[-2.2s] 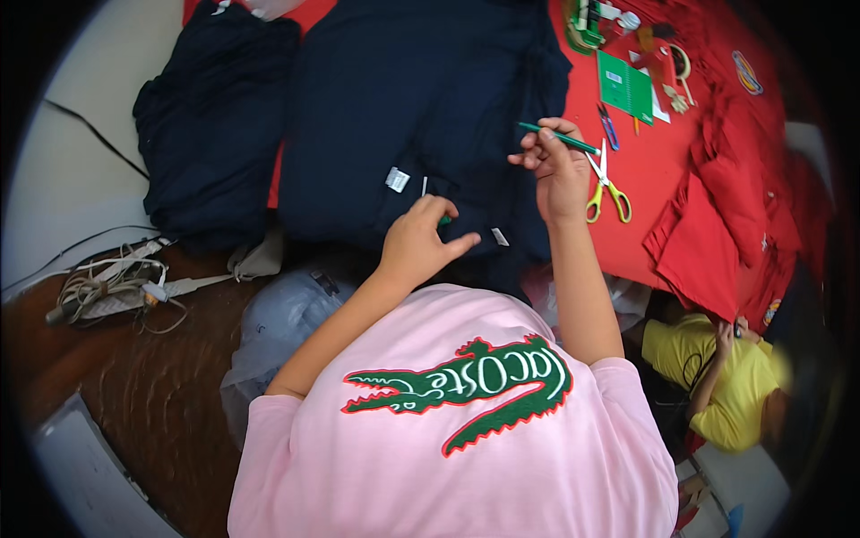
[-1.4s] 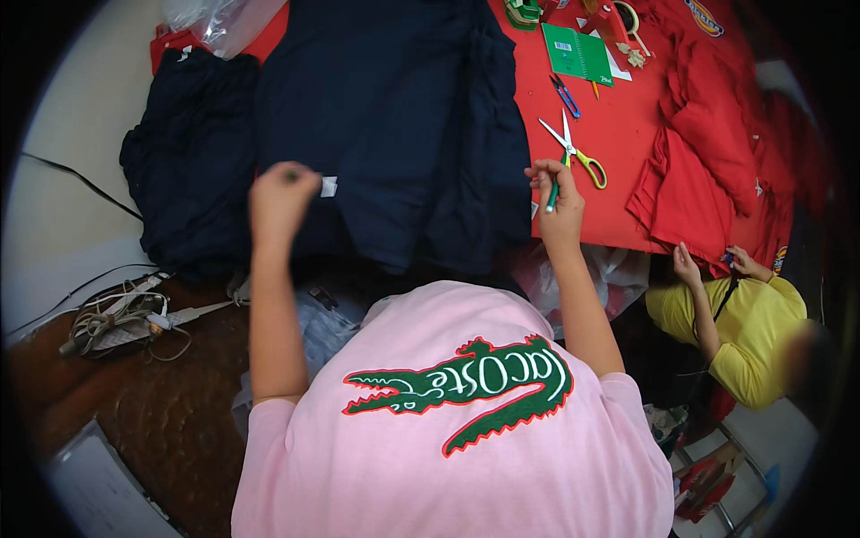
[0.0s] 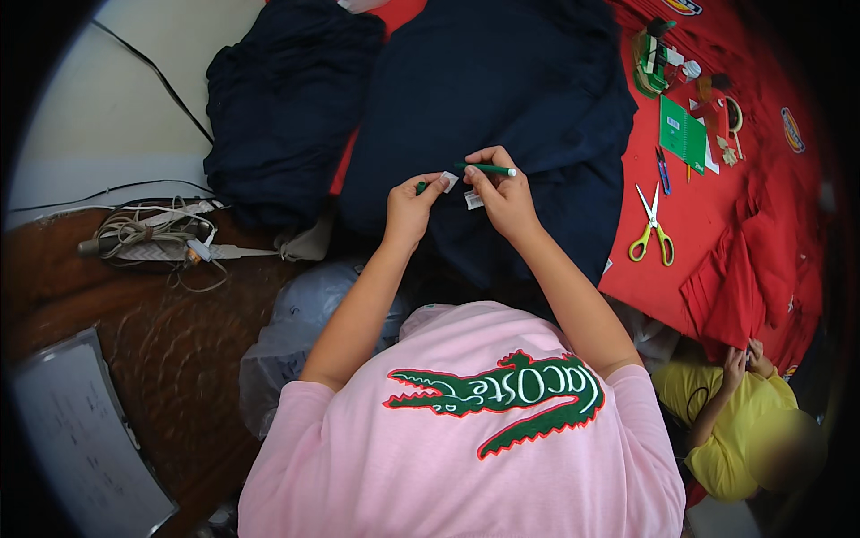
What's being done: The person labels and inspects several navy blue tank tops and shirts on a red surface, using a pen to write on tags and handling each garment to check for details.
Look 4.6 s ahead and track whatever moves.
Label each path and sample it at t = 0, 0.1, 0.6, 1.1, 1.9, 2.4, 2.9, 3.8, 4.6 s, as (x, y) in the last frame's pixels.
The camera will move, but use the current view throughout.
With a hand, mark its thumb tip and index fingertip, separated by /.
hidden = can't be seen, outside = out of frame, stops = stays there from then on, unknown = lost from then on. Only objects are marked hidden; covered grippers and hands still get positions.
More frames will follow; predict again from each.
green pen: (488, 168) (484, 171) (504, 170) (512, 185) (614, 280) (591, 239) (538, 162) (615, 194) (597, 235)
green pen cap: (421, 187) (419, 189) (419, 194) (443, 193) (404, 175) (405, 174) (446, 179) (435, 184) hidden
navy tank top with logo: (486, 108) (486, 107) (487, 110) (490, 106) (502, 131) (495, 122) (490, 111) stops
navy tank top: (558, 235) (558, 235) (558, 235) (582, 228) (587, 262) (588, 270) (516, 246) (542, 253) hidden
left hand: (446, 179)/(447, 176) (446, 179)/(448, 177) (447, 182)/(443, 172) (467, 181)/(470, 175) (420, 168)/(425, 167) (431, 162)/(440, 160) (476, 171)/(476, 175) (454, 172)/(455, 171) (477, 194)/(487, 198)
right hand: (469, 167)/(471, 166) (466, 172)/(468, 170) (485, 166)/(484, 165) (492, 184)/(496, 181) (612, 265)/(616, 259) (567, 233)/(576, 223) (513, 156)/(505, 142) (597, 173)/(590, 165) (563, 226)/(578, 219)

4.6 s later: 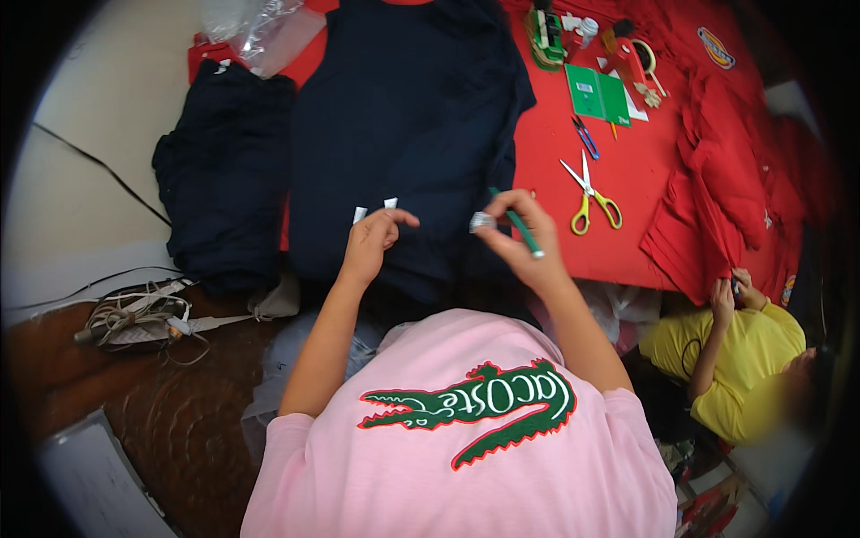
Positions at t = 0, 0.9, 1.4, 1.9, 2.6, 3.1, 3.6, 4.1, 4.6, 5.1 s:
green pen: (517, 223) (433, 198) (449, 194) (505, 256) (511, 235) (447, 202) (458, 211) (444, 243) (529, 67) outside
green pen cap: hidden hidden hidden hidden (366, 226) (378, 228) (391, 231) hidden hidden hidden
left hand: (399, 219)/(410, 219) (400, 210)/(403, 208) (394, 211)/(399, 212) (352, 177)/(361, 178) (388, 221)/(380, 213) (406, 199)/(413, 198) (424, 222)/(400, 180) (449, 266)/(421, 189) (383, 232)/(369, 199) (385, 225)/(381, 214)
right hand: (481, 225)/(494, 214) (413, 201)/(407, 190) (431, 194)/(428, 191) (490, 261)/(499, 245) (493, 216)/(477, 205) (426, 202)/(428, 194) (431, 217)/(432, 209) (424, 256)/(431, 250) (538, 59)/(519, 61) outside

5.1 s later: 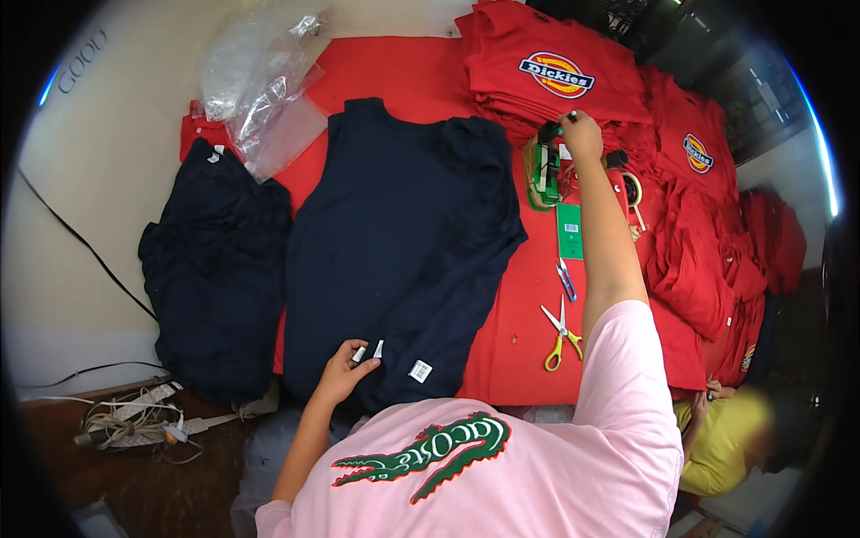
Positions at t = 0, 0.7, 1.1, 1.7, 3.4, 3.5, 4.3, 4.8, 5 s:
navy tank top with logo: (396, 249) (391, 255) (410, 278) (410, 295) (407, 283) (404, 285) (416, 285) (412, 255) (418, 253)
left hand: (376, 360)/(370, 346) (444, 399)/(453, 371) (316, 344)/(290, 328) (317, 387)/(296, 366) (292, 275)/(282, 274) (286, 276)/(276, 275) (339, 359)/(339, 329) (284, 310)/(279, 305) (292, 313)/(286, 303)
right hand: (557, 114)/(572, 114) (431, 355)/(448, 355) (505, 355)/(536, 331) (525, 411)/(531, 392) (537, 305)/(545, 305) (546, 307)/(554, 309) (495, 381)/(488, 351) (543, 335)/(545, 328) (544, 346)/(547, 327)

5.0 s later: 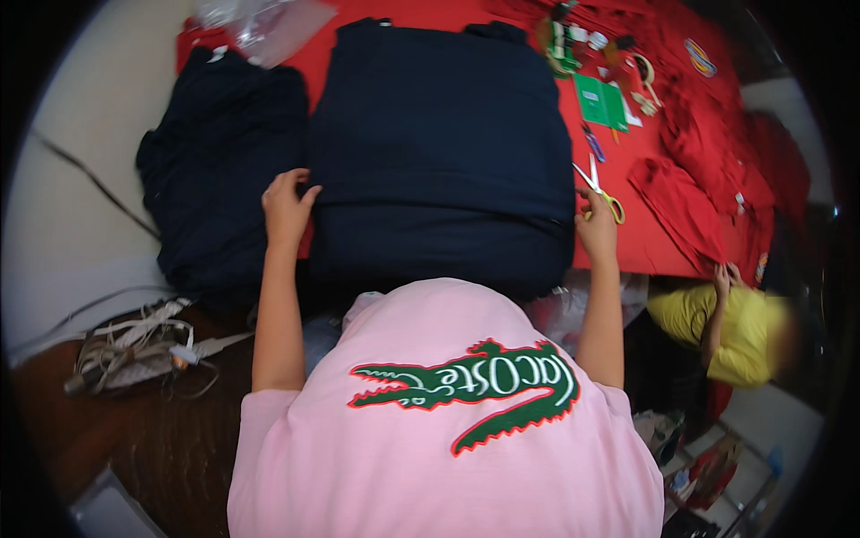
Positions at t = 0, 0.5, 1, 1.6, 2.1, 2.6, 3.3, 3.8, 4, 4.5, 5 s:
navy tank top with logo: (441, 128) (449, 125) (424, 132) (460, 161) (545, 161) (472, 220) (689, 45) (619, 69) (526, 154) (473, 126) (441, 166)
left hand: (315, 185)/(307, 176) (424, 194)/(429, 175) (452, 238)/(449, 229) (374, 152)/(334, 129) (622, 272)/(694, 238) (492, 200)/(510, 199) unknown
right hand: (582, 211)/(583, 191) (552, 153)/(548, 146) (468, 194)/(469, 180) (665, 327)/(560, 185) (525, 199)/(544, 166) (670, 294)/(592, 277) unknown

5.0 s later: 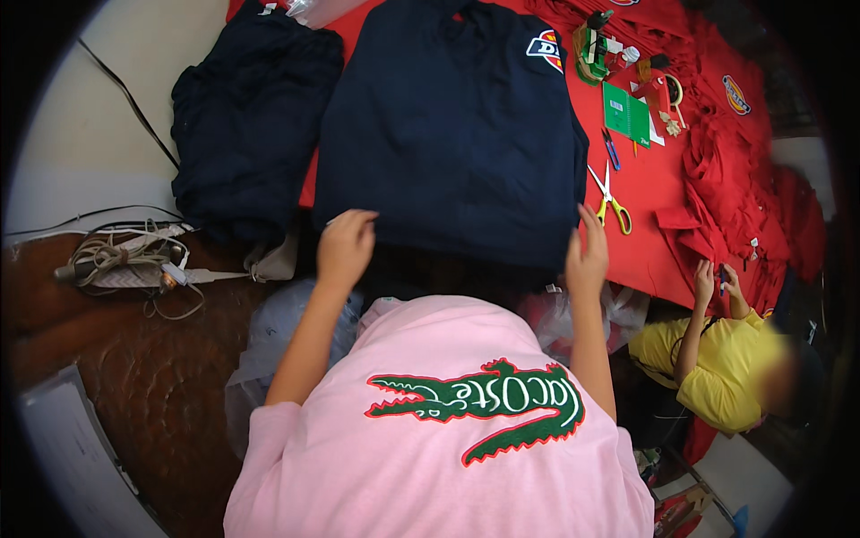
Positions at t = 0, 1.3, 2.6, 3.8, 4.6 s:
navy tank top with logo: (454, 141) (448, 132) (428, 263) (448, 120) (459, 129)
left hand: (371, 230)/(376, 216) (318, 211)/(312, 213) (457, 231)/(428, 195) (285, 198)/(304, 178) (425, 148)/(417, 109)
right hand: (572, 233)/(574, 208) (537, 206)/(562, 176) (455, 254)/(457, 173) (624, 252)/(625, 236) (496, 164)/(519, 135)

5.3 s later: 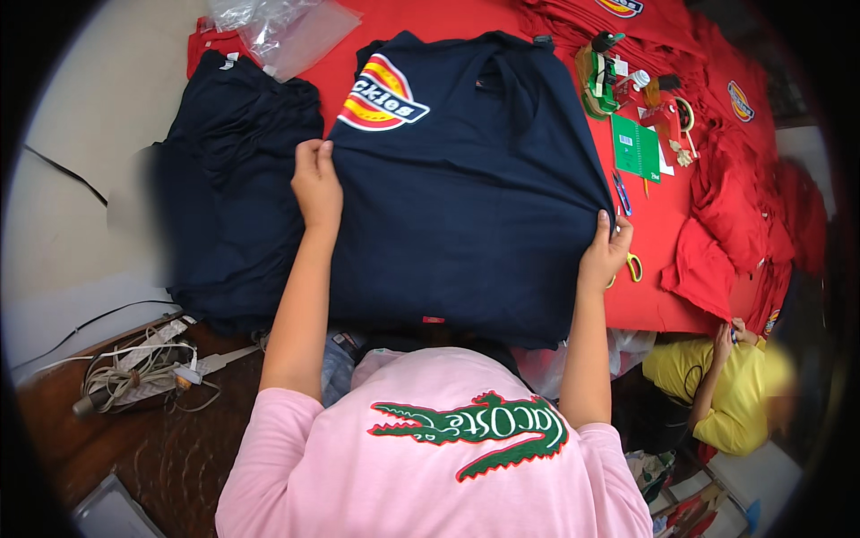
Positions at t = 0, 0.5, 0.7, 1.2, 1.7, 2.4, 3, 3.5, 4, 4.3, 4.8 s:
navy tank top with logo: (464, 195) (453, 252) (455, 252) (455, 257) (472, 245) (455, 244) (455, 244) (452, 243) (453, 243) (455, 242) (453, 228)
blue thread snips: (622, 194) (622, 194) (622, 194) (622, 194) (622, 194) (515, 244) (500, 262) (497, 260) (500, 262) (509, 253) (616, 244)
left hand: (323, 146)/(319, 150) (372, 261)/(373, 250) (467, 258)/(472, 243) (469, 260)/(468, 251) (466, 263)/(464, 250) (470, 265)/(460, 254) (469, 266)/(461, 255) (469, 265)/(460, 255) (469, 264)/(462, 253) (470, 262)/(461, 251) (541, 125)/(542, 89)
right hand: (602, 214)/(605, 218) (549, 280)/(550, 267) (494, 247)/(494, 239) (489, 256)/(491, 255) (597, 221)/(602, 214) (524, 244)/(520, 238) (490, 268)/(494, 266) (491, 263)/(491, 263) (488, 266)/(490, 266) (506, 255)/(506, 256) (609, 245)/(620, 244)

